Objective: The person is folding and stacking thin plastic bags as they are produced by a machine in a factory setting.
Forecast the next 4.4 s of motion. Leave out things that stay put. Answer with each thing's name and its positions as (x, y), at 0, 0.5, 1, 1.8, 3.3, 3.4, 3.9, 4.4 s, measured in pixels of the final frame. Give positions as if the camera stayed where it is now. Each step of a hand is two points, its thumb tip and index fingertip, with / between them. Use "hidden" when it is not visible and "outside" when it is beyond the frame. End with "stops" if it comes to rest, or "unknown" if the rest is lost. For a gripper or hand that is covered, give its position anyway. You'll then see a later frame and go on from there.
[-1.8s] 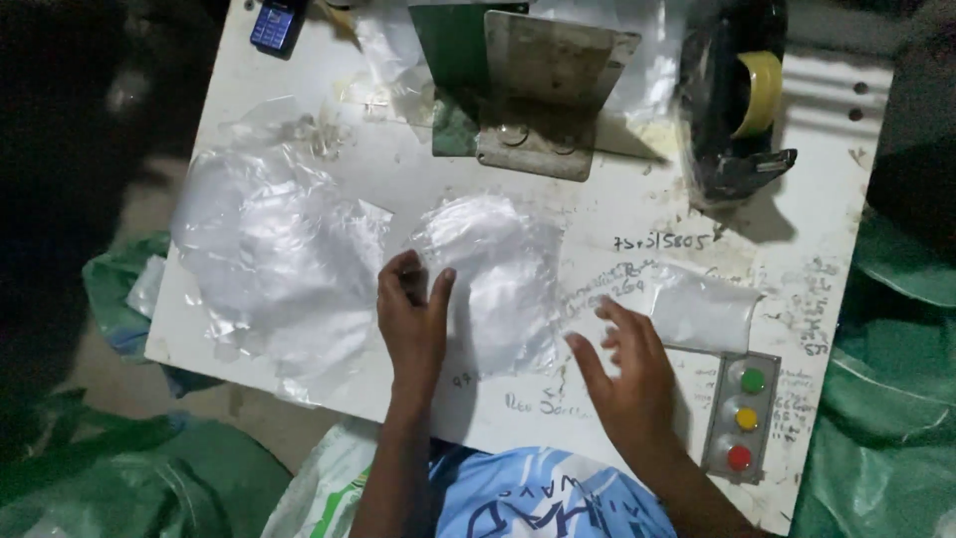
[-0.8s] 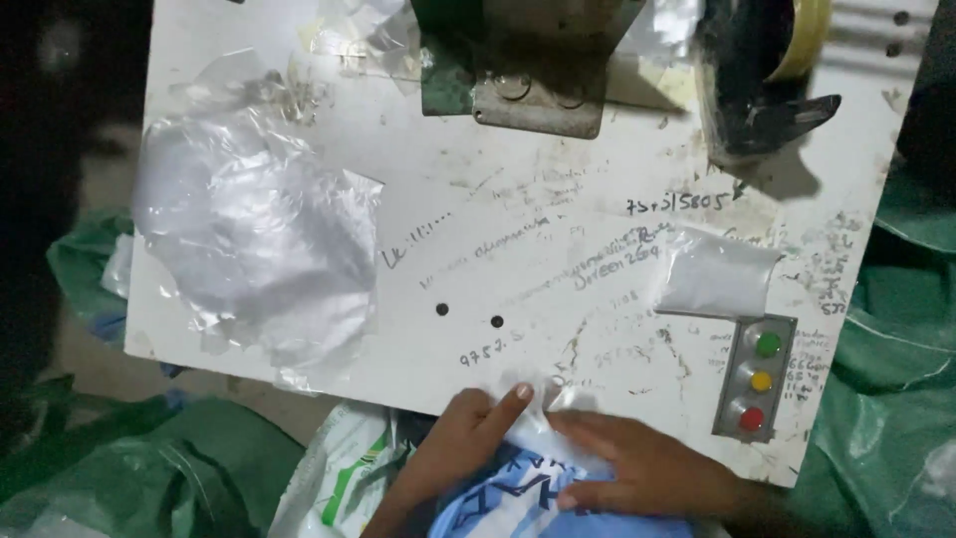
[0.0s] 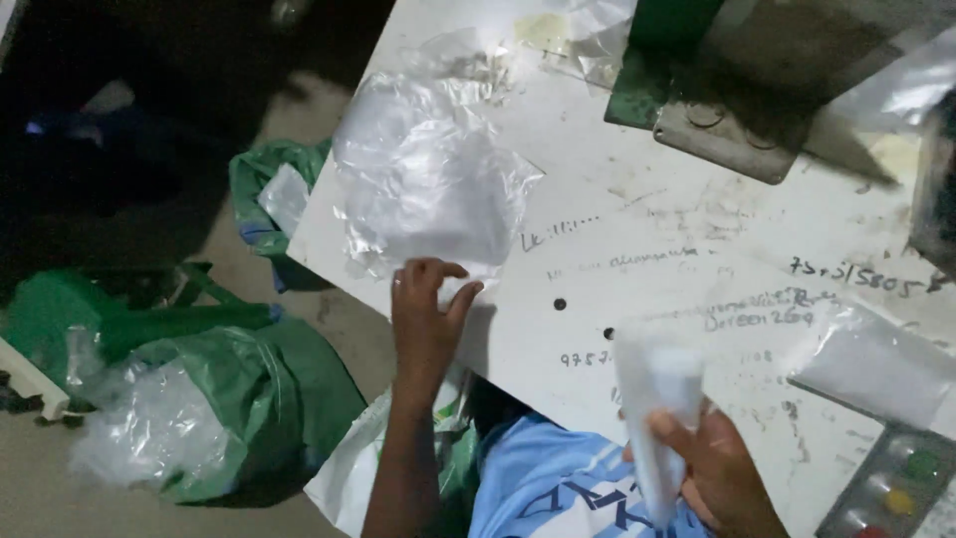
stack of thin plastic bags: (660, 411) (693, 406) (668, 401) (654, 371) (650, 400) (650, 405) (658, 412) (667, 342)
single clear plastic bag: (456, 254) (502, 285) (617, 383) (654, 363) (658, 397) (658, 402) (671, 412) (686, 347)
left hand: (481, 287)/(473, 279) (505, 287)/(505, 289) (622, 328)/(620, 348) (737, 430)/(735, 409) (658, 375)/(653, 360) (653, 376)/(655, 357) (658, 385)/(647, 379) (666, 352)/(662, 356)
right hand: (656, 413)/(644, 403) (687, 403)/(688, 388) (666, 398)/(677, 375) (713, 390)/(684, 382) (679, 400)/(677, 377) (676, 401)/(678, 372) (728, 386)/(722, 356) outside

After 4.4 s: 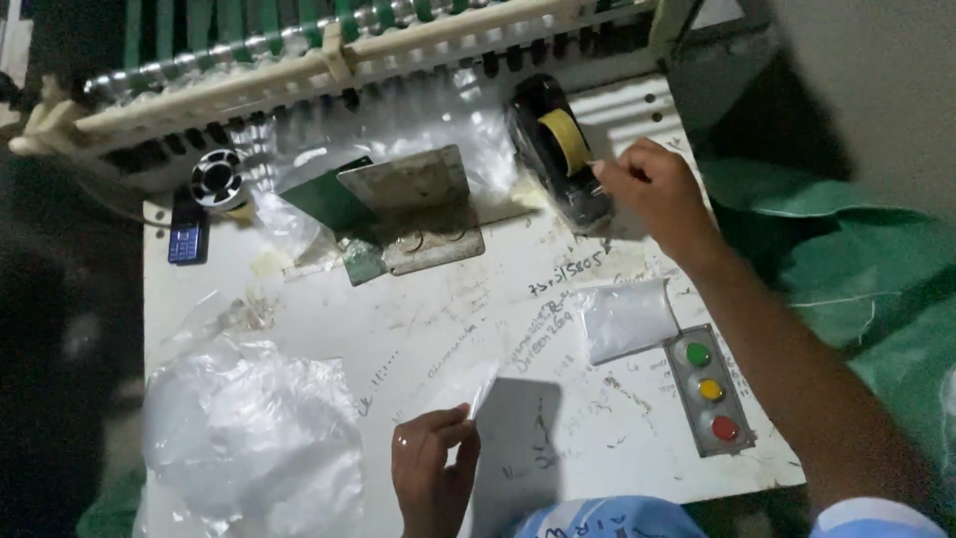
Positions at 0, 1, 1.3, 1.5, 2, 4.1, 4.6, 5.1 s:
stack of thin plastic bags: (481, 411) (502, 385) (507, 378) (512, 371) (596, 355) hidden hidden hidden
single clear plastic bag: (481, 411) (502, 385) (507, 378) (512, 371) (596, 355) hidden hidden hidden
left hand: (473, 424)/(469, 431) (532, 418)/(526, 420) (536, 409)/(534, 412) (540, 406)/(536, 403) (540, 402)/(532, 389) (539, 356)/(537, 342) (503, 339)/(504, 323) (483, 309)/(475, 304)
right hand: (598, 168)/(627, 190) (642, 195)/(660, 212) (584, 339)/(581, 355) (547, 379)/(569, 408) (598, 367)/(594, 347) (517, 348)/(515, 336) (507, 332)/(503, 335) (488, 229)/(496, 221)

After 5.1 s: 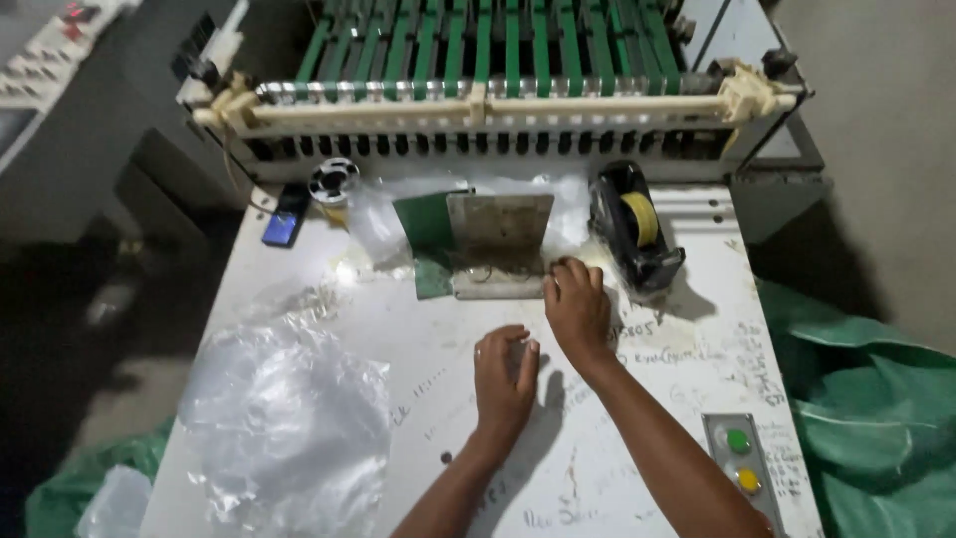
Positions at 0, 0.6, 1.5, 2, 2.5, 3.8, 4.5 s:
stack of thin plastic bags: (562, 212) (562, 212) (544, 185) (622, 345) (609, 392) outside (485, 519)
stack of thin plastic bags: (376, 218) (376, 218) (385, 191) (486, 383) (473, 394) stops
left hand: (535, 344)/(527, 339) (558, 369)/(536, 334) (401, 193)/(375, 210) (466, 367)/(439, 332) (573, 375)/(593, 384) outside (506, 533)/(505, 485)
right hand: (547, 280)/(555, 276) (561, 280)/(564, 266) (547, 207)/(563, 205) (632, 363)/(681, 356) (628, 421)/(645, 399) outside (541, 522)/(542, 530)

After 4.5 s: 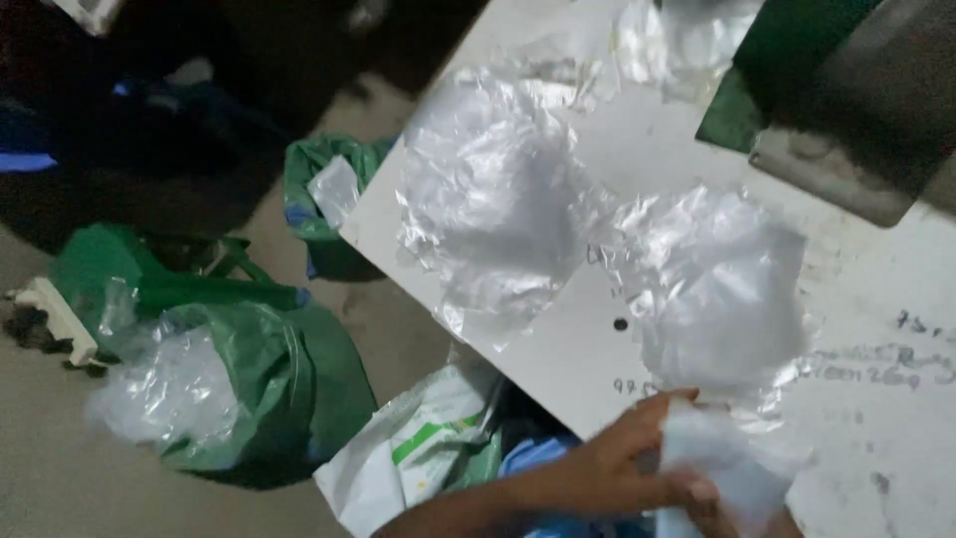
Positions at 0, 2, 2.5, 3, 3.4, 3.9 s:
stack of thin plastic bags: (724, 466) hidden hidden (721, 445) (849, 451) (828, 464)
left hand: (693, 465)/(708, 413) (656, 370)/(652, 394) (731, 423)/(708, 418) (809, 505)/(798, 502) (794, 489)/(848, 457) (789, 449)/(814, 439)

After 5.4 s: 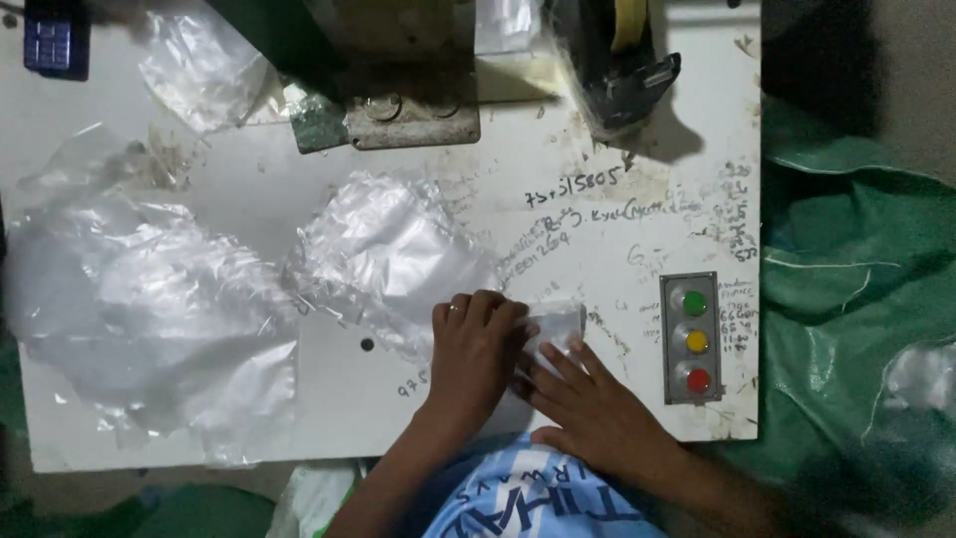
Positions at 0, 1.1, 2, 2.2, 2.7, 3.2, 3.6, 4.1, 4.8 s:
stack of thin plastic bags: (550, 329) (543, 324) (556, 313) (556, 307) (586, 369) (628, 254) (624, 270) stops
stack of thin plastic bags: (391, 262) (391, 262) (391, 262) (391, 262) (391, 262) (391, 262) (411, 271) (492, 404) (476, 403)
left hand: (526, 326)/(522, 314) (515, 378)/(517, 382) (573, 366)/(572, 373) (574, 365)/(582, 372) (554, 367)/(544, 352) (357, 329)/(307, 315) (400, 270)/(349, 267) (450, 451)/(459, 426) (459, 416)/(467, 406)
right hand: (533, 441)/(515, 379) (666, 153)/(672, 141) (687, 246)/(678, 273) (602, 343)/(632, 380) (592, 369)/(592, 338) (567, 316)/(577, 279) (434, 368)/(466, 290) (528, 456)/(507, 397) (474, 424)/(494, 373)

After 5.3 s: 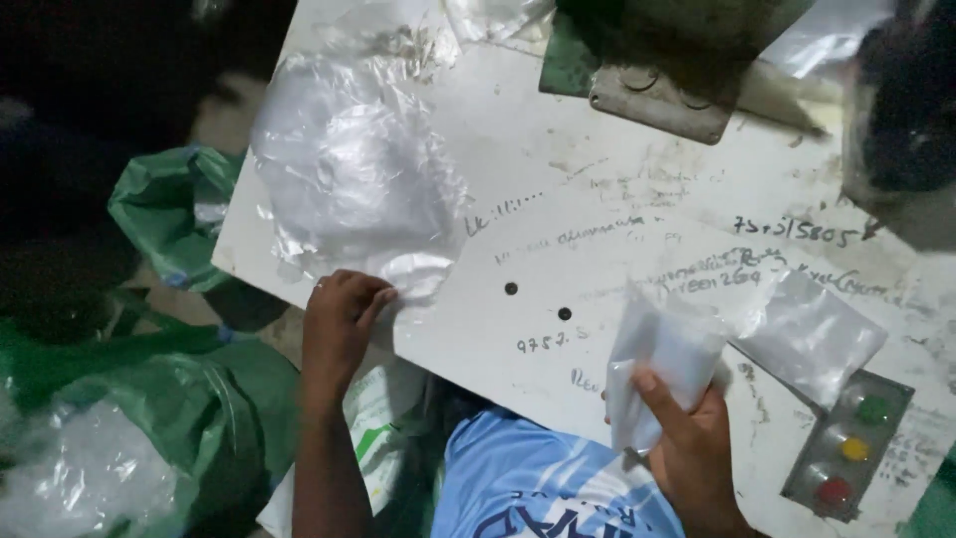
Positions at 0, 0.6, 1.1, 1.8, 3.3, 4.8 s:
stack of thin plastic bags: (665, 366) (695, 364) (629, 384) (597, 355) (619, 304) (610, 391)
single clear plastic bag: (406, 276) (419, 281) (490, 283) (588, 344) (615, 302) (607, 390)
left hand: (390, 292)/(384, 293) (398, 278)/(394, 301) (517, 313)/(504, 313) (592, 315)/(591, 334) (607, 325)/(607, 283) (597, 354)/(592, 340)
right hand: (642, 368)/(656, 339) (672, 377)/(690, 350) (617, 394)/(632, 359) (619, 392)/(604, 334) (646, 330)/(641, 310) (620, 363)/(634, 343)

